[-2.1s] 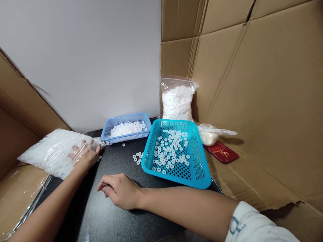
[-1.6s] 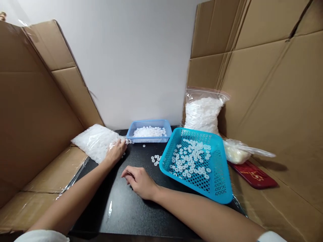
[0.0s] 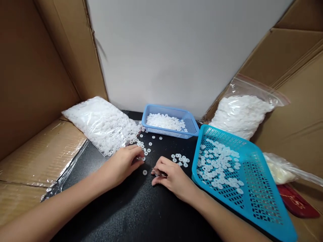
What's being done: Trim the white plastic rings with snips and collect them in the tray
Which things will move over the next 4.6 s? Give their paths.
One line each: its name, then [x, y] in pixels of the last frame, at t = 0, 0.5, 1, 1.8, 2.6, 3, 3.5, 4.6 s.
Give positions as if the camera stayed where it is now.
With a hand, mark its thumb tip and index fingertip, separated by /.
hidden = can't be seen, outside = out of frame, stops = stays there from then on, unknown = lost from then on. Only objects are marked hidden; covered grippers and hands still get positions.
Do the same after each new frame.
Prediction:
metal thread snips: [159, 173] [162, 172] [158, 176] [176, 182] [210, 186] [179, 191] [180, 195] [233, 177]
small stack of white plastic rings: hidden [145, 171] [145, 171] [154, 174] [152, 174] [158, 180] [157, 186] [146, 175]
left hand: [142, 162]/[143, 164] [145, 171]/[148, 172] [145, 172]/[150, 168] [158, 177]/[155, 160] [158, 174]/[156, 174] [160, 171]/[157, 184] [162, 178]/[153, 191] [141, 147]/[159, 159]
right hand: [147, 178]/[153, 178] [152, 177]/[158, 176] [149, 183]/[153, 177] [156, 177]/[156, 176] [191, 175]/[187, 178] [163, 180]/[162, 179] [161, 184]/[157, 186] [218, 165]/[213, 163]

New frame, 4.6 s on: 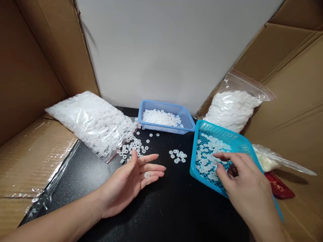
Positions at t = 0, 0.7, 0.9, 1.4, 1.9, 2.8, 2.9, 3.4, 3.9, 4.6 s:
metal thread snips: [233, 171] [178, 162] [173, 168] [185, 172] [178, 176] [181, 180] stops
small stack of white plastic rings: [147, 175] [155, 177] [155, 176] [161, 174] [160, 176] [159, 179] [160, 179] stops
left hand: [140, 147]/[159, 157] [154, 170]/[159, 162] [160, 180]/[163, 175] [166, 175]/[158, 154] [164, 175]/[160, 156] [165, 177]/[164, 156] [164, 176]/[164, 154] [166, 179]/[164, 156] [166, 179]/[165, 158] [163, 172]/[165, 159]
right hand: [218, 160]/[213, 158] [168, 156]/[160, 153] [161, 164]/[158, 162] [162, 171]/[162, 173] [156, 177]/[157, 176] [156, 182]/[156, 177] [156, 182]/[157, 178] [156, 184]/[155, 179] [156, 183]/[156, 178] [158, 180]/[156, 176]

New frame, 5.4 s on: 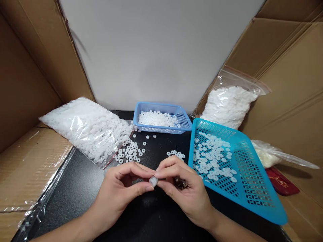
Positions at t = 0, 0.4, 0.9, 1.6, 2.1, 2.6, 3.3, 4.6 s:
metal thread snips: [180, 182] [181, 186] [180, 188] [214, 152] [181, 179] [182, 183] [181, 183] [172, 177]
small stack of white plastic rings: [153, 181] [154, 184] [154, 188] [155, 182] [156, 178] [156, 185] [158, 187] [155, 184]
left hand: [157, 185]/[153, 180] [153, 187]/[155, 193] [153, 186]/[155, 197] [150, 177]/[156, 172] [157, 176]/[154, 157] [158, 179]/[158, 165] [160, 183]/[160, 169] [158, 185]/[159, 186]
right hand: [156, 181]/[155, 181] [156, 185]/[154, 184] [155, 186]/[154, 186] [201, 145]/[205, 153] [156, 183]/[153, 177] [155, 187]/[155, 186] [153, 187]/[154, 188] [152, 183]/[160, 190]

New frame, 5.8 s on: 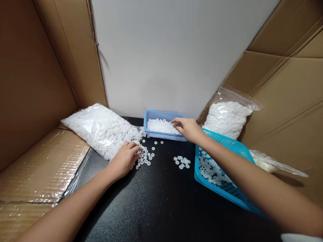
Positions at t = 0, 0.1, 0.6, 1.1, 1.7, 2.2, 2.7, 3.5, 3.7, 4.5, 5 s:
metal thread snips: [176, 124] [172, 128] [161, 153] [162, 157] [175, 169] [177, 171] [176, 173] [176, 171] [177, 173] [174, 166] [176, 169]
stack of white plastic rings: hidden hidden hidden [151, 162] [159, 170] [161, 172] [161, 176] [161, 175] [160, 174] [164, 173] [162, 174]
left hand: [141, 154]/[144, 154] [141, 156]/[144, 155] [142, 170]/[143, 167] [151, 157]/[150, 157] [160, 163]/[161, 157] [164, 168]/[162, 159] [167, 174]/[163, 159] [166, 172]/[162, 163] [165, 173]/[160, 164] [166, 170]/[162, 165] [164, 170]/[162, 165]
right hand: [172, 126]/[170, 127] [163, 129]/[163, 128] [151, 156]/[152, 151] [148, 161]/[150, 162] [156, 172]/[155, 169] [157, 176]/[156, 169] [158, 180]/[157, 174] [159, 180]/[159, 172] [157, 179]/[157, 173] [162, 175]/[161, 172] [159, 178]/[161, 172]

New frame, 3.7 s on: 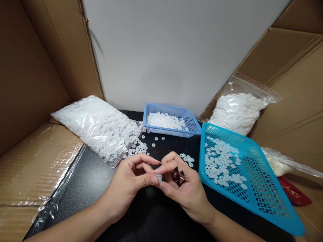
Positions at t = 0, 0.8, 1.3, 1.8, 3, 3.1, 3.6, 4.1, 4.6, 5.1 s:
metal thread snips: [179, 177] [175, 169] [177, 172] [180, 171] [177, 176] [176, 177] [180, 171] [179, 169] [176, 164] [174, 118]
stack of white plastic rings: [158, 177] [163, 177] [160, 178] [162, 179] [156, 177] [156, 177] [161, 177] [164, 178] [161, 167] hidden
left hand: [165, 176]/[159, 166] [165, 174]/[161, 166] [163, 173]/[161, 166] [167, 186]/[166, 172] [161, 170]/[162, 166] [163, 174]/[163, 167] [159, 168]/[165, 169] [162, 175]/[169, 171] [154, 166]/[160, 172] [130, 152]/[133, 155]
right hand: [154, 183]/[155, 176] [161, 180]/[160, 175] [157, 183]/[160, 174] [162, 185]/[165, 177] [150, 178]/[155, 177] [150, 179]/[153, 178] [160, 181]/[158, 176] [164, 179]/[157, 178] [162, 167]/[162, 167] [161, 121]/[163, 116]

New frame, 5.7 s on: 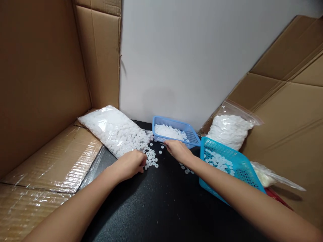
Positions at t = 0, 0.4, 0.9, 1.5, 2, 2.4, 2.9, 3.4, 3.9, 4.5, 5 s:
metal thread snips: [166, 145] [161, 146] [164, 146] [165, 147] [183, 156] [185, 164] [185, 168] [184, 169] [185, 171] [190, 172] [191, 170]
tall stack of white plastic rings: hidden hidden hidden hidden [167, 157] [168, 164] [170, 162] [169, 162] [170, 167] [174, 169] [175, 168]
left hand: [148, 168]/[148, 163] [152, 160]/[148, 160] [155, 152]/[151, 152] [139, 187]/[144, 181] [170, 160]/[162, 156] [173, 159]/[162, 161] [175, 158]/[164, 163] [176, 159]/[162, 167] [176, 158]/[169, 163] [179, 163]/[168, 165] [179, 162]/[171, 165]
right hand: [163, 152]/[162, 146] [159, 152]/[158, 147] [158, 151]/[157, 145] [159, 148]/[158, 143] [165, 160]/[162, 157] [167, 166]/[165, 162] [166, 166]/[165, 156] [165, 168]/[164, 156] [165, 173]/[163, 157] [171, 178]/[168, 158] [173, 175]/[171, 161]

